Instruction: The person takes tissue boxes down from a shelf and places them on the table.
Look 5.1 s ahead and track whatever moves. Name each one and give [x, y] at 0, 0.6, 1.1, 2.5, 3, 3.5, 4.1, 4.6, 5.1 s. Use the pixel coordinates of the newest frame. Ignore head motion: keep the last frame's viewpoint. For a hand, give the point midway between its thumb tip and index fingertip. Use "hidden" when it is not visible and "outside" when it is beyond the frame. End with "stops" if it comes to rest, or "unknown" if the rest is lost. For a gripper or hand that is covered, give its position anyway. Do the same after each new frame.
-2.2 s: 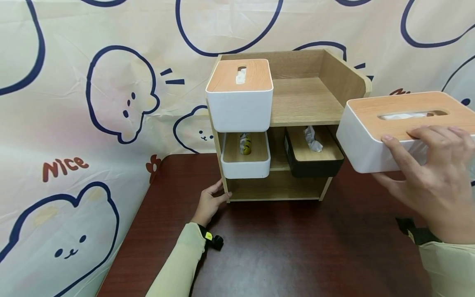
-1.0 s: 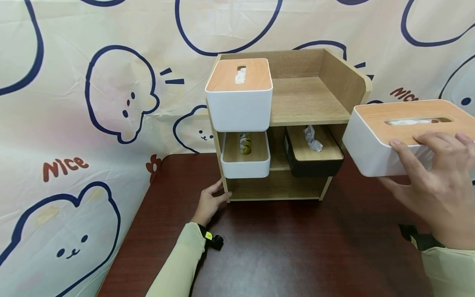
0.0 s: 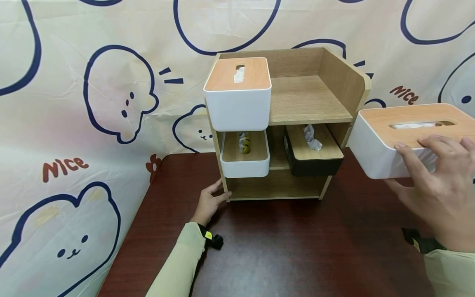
white tissue box with wooden lid: [416, 139] [416, 140] [413, 142] [404, 147] [401, 150] [397, 153] [391, 155] [388, 158] [385, 159]
right hand: [391, 163] [391, 162] [390, 167] [380, 169] [378, 170] [373, 172] [367, 171] [366, 175] [363, 175]

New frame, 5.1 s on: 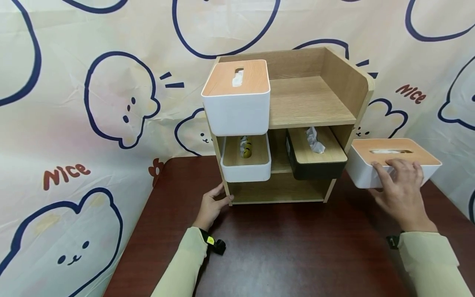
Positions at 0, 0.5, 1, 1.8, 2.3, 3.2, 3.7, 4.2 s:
white tissue box with wooden lid: [391, 162] [387, 163] [381, 166] [377, 169] [377, 172] [373, 173] stops
right hand: [369, 178] [365, 179] [359, 180] [356, 182] [355, 183] [351, 182] stops

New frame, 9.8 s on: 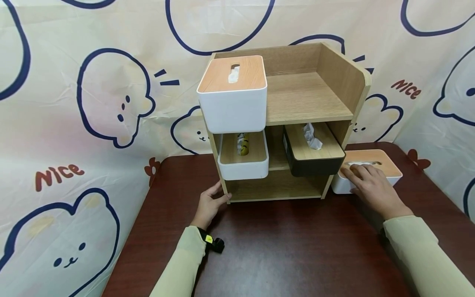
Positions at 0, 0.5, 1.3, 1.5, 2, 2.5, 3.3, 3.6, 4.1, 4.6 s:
white tissue box with wooden lid: [366, 171] [365, 171] [364, 171] [363, 172] [360, 172] [349, 185] stops
right hand: [342, 180] [342, 180] [342, 180] [342, 179] [342, 181] [344, 183] [360, 167] [360, 163] [353, 156] [343, 145]

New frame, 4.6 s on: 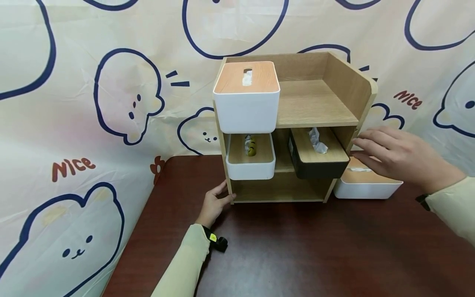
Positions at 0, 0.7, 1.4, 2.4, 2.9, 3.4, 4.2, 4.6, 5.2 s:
right hand: [350, 149] [334, 136] [314, 131] [293, 127] [284, 124] [278, 123] [273, 117] [269, 112] [266, 109]

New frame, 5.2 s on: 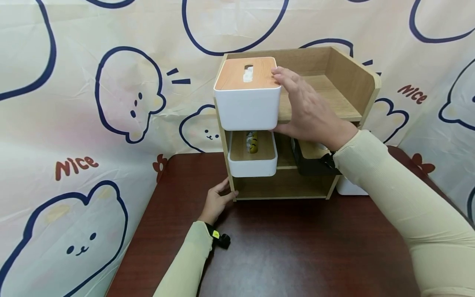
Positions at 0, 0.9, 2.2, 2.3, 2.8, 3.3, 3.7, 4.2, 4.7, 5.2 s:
white tissue box with wooden lid: [248, 92] [248, 93] [257, 89] [258, 89] [271, 86] [279, 84] [283, 82] [300, 76] [312, 71] [333, 59]
right hand: [267, 105] [267, 106] [275, 106] [274, 107] [273, 109] [271, 112] [267, 116] [269, 113] [276, 106] [287, 91]

